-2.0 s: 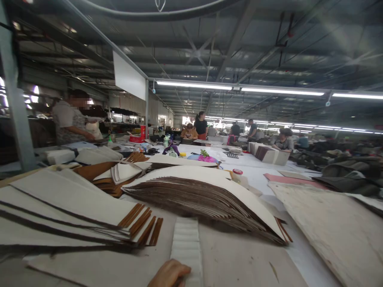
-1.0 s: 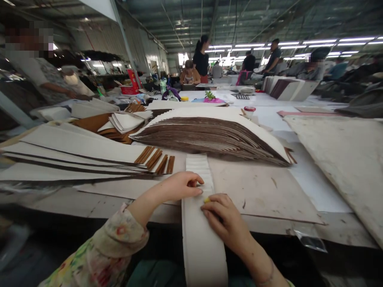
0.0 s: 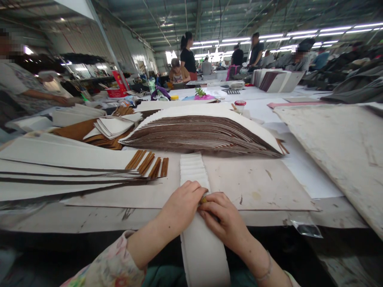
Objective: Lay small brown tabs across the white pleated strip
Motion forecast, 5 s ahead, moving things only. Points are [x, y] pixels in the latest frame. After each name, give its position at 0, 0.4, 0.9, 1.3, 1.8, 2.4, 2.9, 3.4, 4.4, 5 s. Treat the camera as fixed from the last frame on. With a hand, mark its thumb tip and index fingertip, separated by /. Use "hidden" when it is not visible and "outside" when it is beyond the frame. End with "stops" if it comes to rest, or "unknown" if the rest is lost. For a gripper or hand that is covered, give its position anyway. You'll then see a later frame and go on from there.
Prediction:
left hand: [201, 199]/[207, 198] [201, 202]/[208, 195] [193, 203]/[192, 194] [188, 204]/[189, 197] [183, 209]/[184, 196] [178, 213]/[184, 199] [180, 195]/[177, 202] [182, 189]/[186, 184] [179, 188]/[181, 189] [182, 184]/[182, 186]
right hand: [204, 214]/[199, 212] [212, 203]/[208, 193] [206, 200]/[194, 189] [197, 199]/[192, 195] [193, 203]/[190, 199] [186, 208]/[182, 204] [184, 212]/[178, 202] [189, 209]/[181, 199] stops

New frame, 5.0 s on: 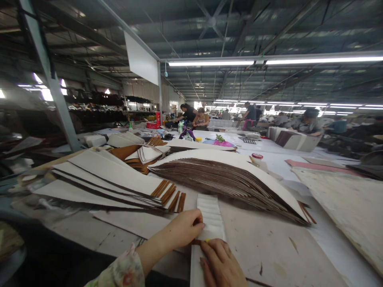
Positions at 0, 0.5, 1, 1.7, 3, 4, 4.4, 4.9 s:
left hand: [201, 226]/[201, 229] [209, 236]/[222, 219] [214, 235]/[225, 231] [219, 240]/[227, 245] [208, 238]/[208, 238] [190, 238]/[202, 235] [195, 221]/[200, 220] [203, 222]/[202, 224]
right hand: [206, 259]/[200, 246] [207, 263]/[200, 246] [210, 262]/[202, 251] [213, 261]/[208, 255] [214, 244]/[210, 235] stops

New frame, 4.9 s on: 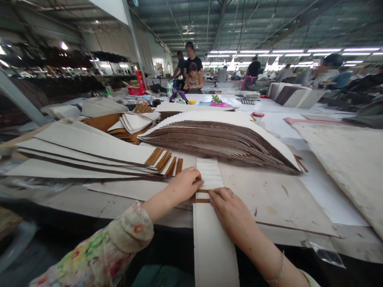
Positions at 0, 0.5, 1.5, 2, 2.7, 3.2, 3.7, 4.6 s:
left hand: [201, 182]/[200, 184] [213, 182]/[216, 176] [216, 188]/[221, 189] [214, 194]/[218, 195] [204, 191]/[208, 186] [204, 190]/[206, 193] [195, 194]/[200, 188] [196, 182]/[192, 191]
right hand: [213, 201]/[207, 193] [213, 201]/[208, 197] [216, 204]/[211, 200] [216, 204]/[211, 200] [214, 194]/[210, 184] [210, 193]/[209, 194] [205, 197]/[201, 188] [203, 197]/[201, 195]

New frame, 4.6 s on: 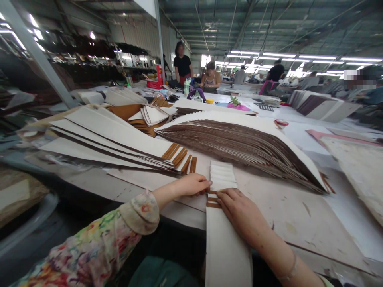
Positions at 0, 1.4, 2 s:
small brown tab: [217, 206] [225, 209] [226, 210]
small brown tab: [215, 199] [227, 202] [229, 204]
small brown tab: [215, 192] [229, 195] [232, 196]
left hand: [212, 184]/[206, 192] [217, 219]/[214, 210] [217, 219]/[214, 213]
right hand: [220, 200]/[216, 198] [246, 183]/[229, 189] [240, 208]/[232, 193]

